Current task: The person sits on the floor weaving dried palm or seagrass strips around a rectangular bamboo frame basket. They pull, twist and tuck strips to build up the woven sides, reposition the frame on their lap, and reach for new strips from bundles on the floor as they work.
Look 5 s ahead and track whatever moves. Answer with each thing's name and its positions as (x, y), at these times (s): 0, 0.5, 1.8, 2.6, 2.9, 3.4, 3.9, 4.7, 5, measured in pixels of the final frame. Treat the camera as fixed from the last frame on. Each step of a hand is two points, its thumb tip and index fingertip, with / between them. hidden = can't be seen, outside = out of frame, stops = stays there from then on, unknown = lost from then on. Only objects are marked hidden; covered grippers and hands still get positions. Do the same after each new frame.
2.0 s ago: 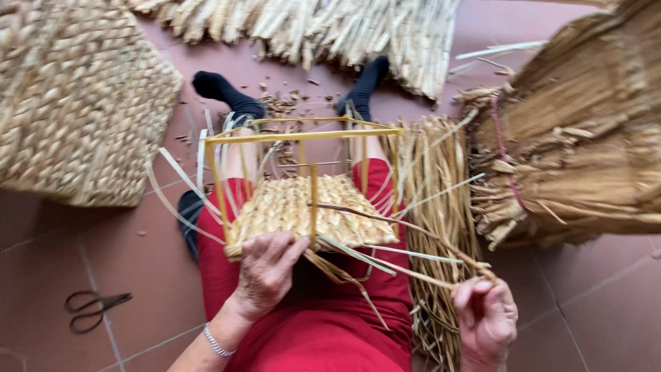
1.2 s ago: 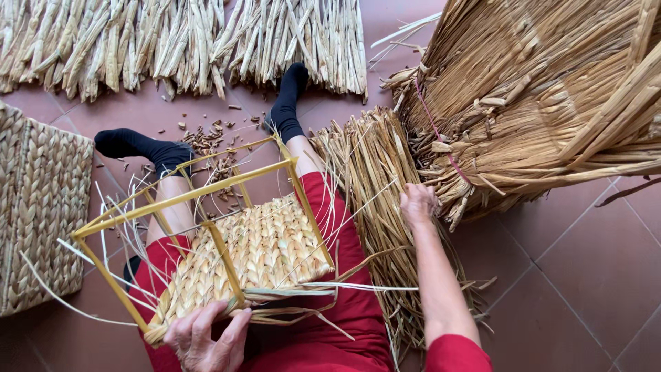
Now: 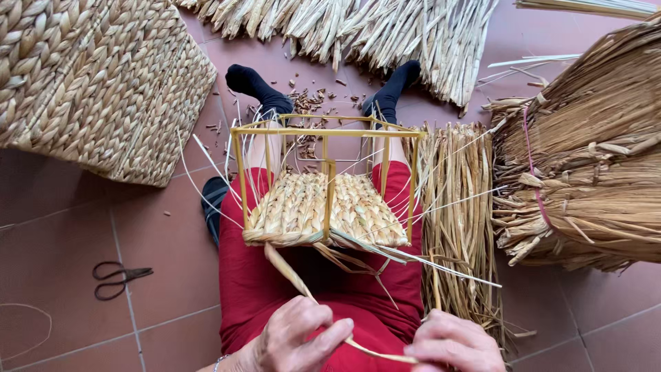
dried seagrass strip: (356, 346) (424, 293) (363, 251) (430, 266) (421, 239) (426, 244) (381, 226) (439, 269) (445, 279)
left hand: (343, 335)/(345, 322) (331, 284)/(344, 263) (340, 258)/(348, 230) (335, 255)/(340, 237) (337, 248)/(340, 234) (339, 246)/(344, 232) (339, 248)/(338, 228) (363, 267)/(356, 239) (354, 256)/(356, 247)
right hand: (412, 368)/(413, 347) (428, 303)/(431, 295) (376, 269)/(372, 252) (357, 235)/(361, 224) (376, 235)/(378, 238) (387, 245)/(393, 242) (354, 249)/(356, 239) (361, 250)/(367, 241) (365, 255)/(369, 246)

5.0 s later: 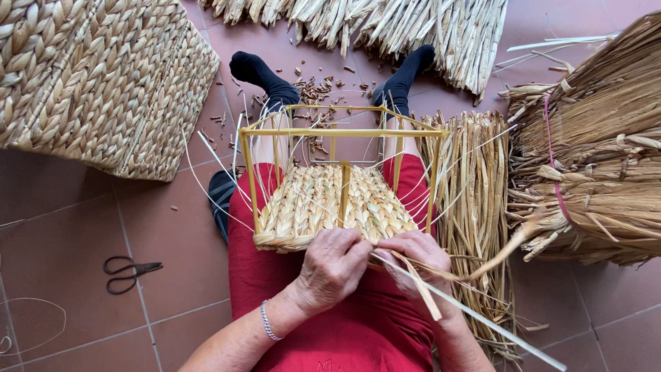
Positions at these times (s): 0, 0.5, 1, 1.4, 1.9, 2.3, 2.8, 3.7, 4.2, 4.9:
dried seagrass strip: (460, 277) (410, 276) (412, 300) (412, 283) (387, 289) hidden hidden hidden hidden hidden
left hand: (365, 252)/(367, 243) (359, 241)/(357, 239) (358, 232)/(356, 210) (363, 236)/(341, 204) (364, 239)/(347, 195) (358, 230)/(342, 179) (361, 261)/(370, 241) (360, 272)/(380, 236) (370, 248)/(382, 227) (375, 229)/(371, 223)
right hand: (376, 251)/(380, 242) (380, 269)/(386, 270) (386, 278)/(388, 270) (402, 259)/(372, 267) (377, 303)/(376, 266) (363, 242)/(368, 236) (373, 241)/(374, 236) (402, 264)/(403, 250) (410, 245)/(408, 234) (387, 245)/(396, 245)

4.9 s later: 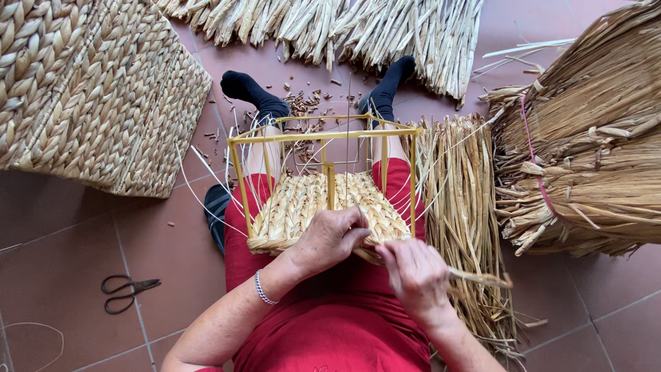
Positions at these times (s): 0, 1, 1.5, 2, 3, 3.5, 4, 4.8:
left hand: (368, 233)/(363, 227) (362, 226)/(360, 199) (355, 250)/(354, 246) (356, 269)/(360, 259) (362, 226)/(361, 213) (365, 217)/(363, 179) (384, 221)/(380, 212) (364, 224)/(382, 216)
right hand: (380, 247)/(389, 246) (381, 203)/(387, 210) (409, 228)/(401, 244) (410, 221)/(413, 244) (383, 173)/(391, 190) (386, 173)/(388, 178) (380, 181)/(380, 181) (413, 247)/(414, 232)

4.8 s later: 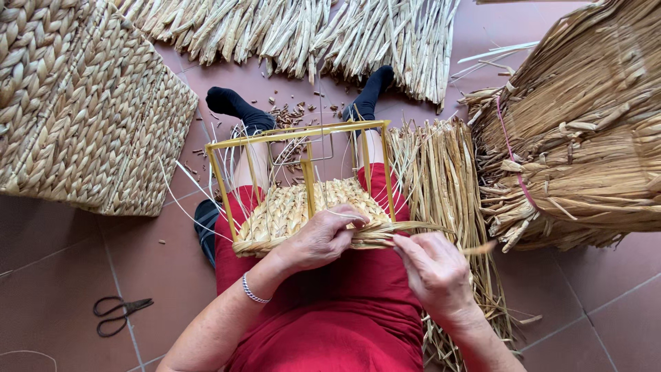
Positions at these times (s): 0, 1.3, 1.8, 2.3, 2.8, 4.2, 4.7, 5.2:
rectangular basket frame with woven base: (305, 193) (297, 192) (298, 193) (283, 200) (271, 201) (300, 193) stops
dried seagrass strip: hidden hidden hidden hidden hidden (473, 240) (465, 250) (446, 238)
left hand: (352, 230)/(369, 221) (356, 248)/(356, 244) (355, 243)/(349, 240) (337, 237)/(336, 229) (325, 257)/(325, 246) (351, 261)/(357, 254) (355, 238)/(355, 227) (355, 230)/(364, 217)
right hand: (401, 250)/(400, 235) (372, 230)/(387, 224) (375, 237)/(397, 240) (404, 243)/(398, 253) (409, 178)/(417, 181) (369, 247)/(395, 246) (379, 247)/(392, 246) (376, 270)/(391, 242)

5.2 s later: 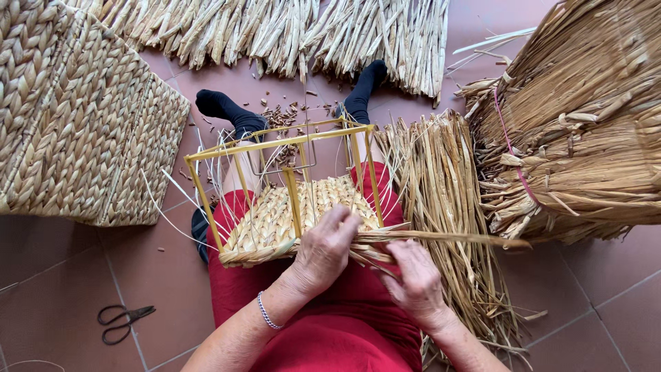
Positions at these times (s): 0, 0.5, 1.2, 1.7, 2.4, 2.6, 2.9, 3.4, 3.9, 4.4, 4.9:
dried seagrass strip: (444, 237) (479, 245) (401, 125) (381, 156) (396, 158) (394, 164) (387, 131) (378, 121) (349, 149) (386, 161) (407, 183)
left hand: (351, 232)/(359, 218) (344, 264)/(363, 235) (356, 234)/(351, 202) (352, 228)/(340, 205) (349, 229)/(338, 207) (356, 229)/(344, 213) (363, 227)/(355, 221) (356, 225)/(355, 217) (352, 257)/(359, 223) (342, 249)/(339, 217) (350, 239)/(359, 228)
right hand: (375, 271)/(388, 242) (410, 261)/(401, 242) (382, 225)/(385, 206) (387, 221)/(398, 211) (370, 241)/(376, 236) (375, 243)/(377, 236) (372, 209)/(360, 196) (366, 212)/(349, 186) (393, 215)/(385, 199) (413, 200)/(399, 208) (430, 202)/(418, 210)

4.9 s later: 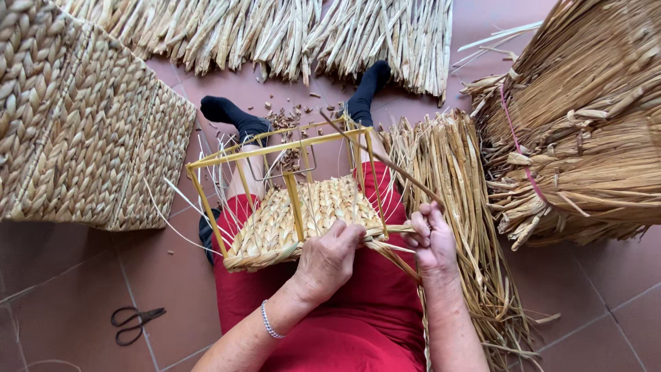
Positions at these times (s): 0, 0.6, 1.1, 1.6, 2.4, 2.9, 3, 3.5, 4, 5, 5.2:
rectangular basket frame with woven base: (290, 200) (285, 199) (282, 196) (283, 198) (226, 164) (227, 180) (231, 181) (319, 160) (344, 169) (334, 168) (336, 167)
dried seagrass strip: (413, 184) (424, 224) (432, 209) hidden hidden hidden hidden hidden hidden hidden hidden
left hand: (355, 241)/(363, 230) (367, 226)/(372, 226) (371, 223)/(377, 224) (379, 224)/(368, 184) (255, 181)/(233, 140) (188, 234)/(170, 194) (184, 234)/(168, 196) (253, 235)/(234, 210) (191, 287)/(144, 262) (221, 128)/(203, 104) (213, 132)/(196, 110)
right hand: (437, 203)/(425, 210) (473, 212)/(460, 213) (392, 263)/(392, 235) (390, 226)/(388, 223) (374, 207)/(372, 214) (328, 180)/(333, 185) (334, 177)/(338, 181) (403, 161)/(416, 155) (421, 170)/(437, 168) (411, 167)/(425, 165) (415, 167)/(428, 165)

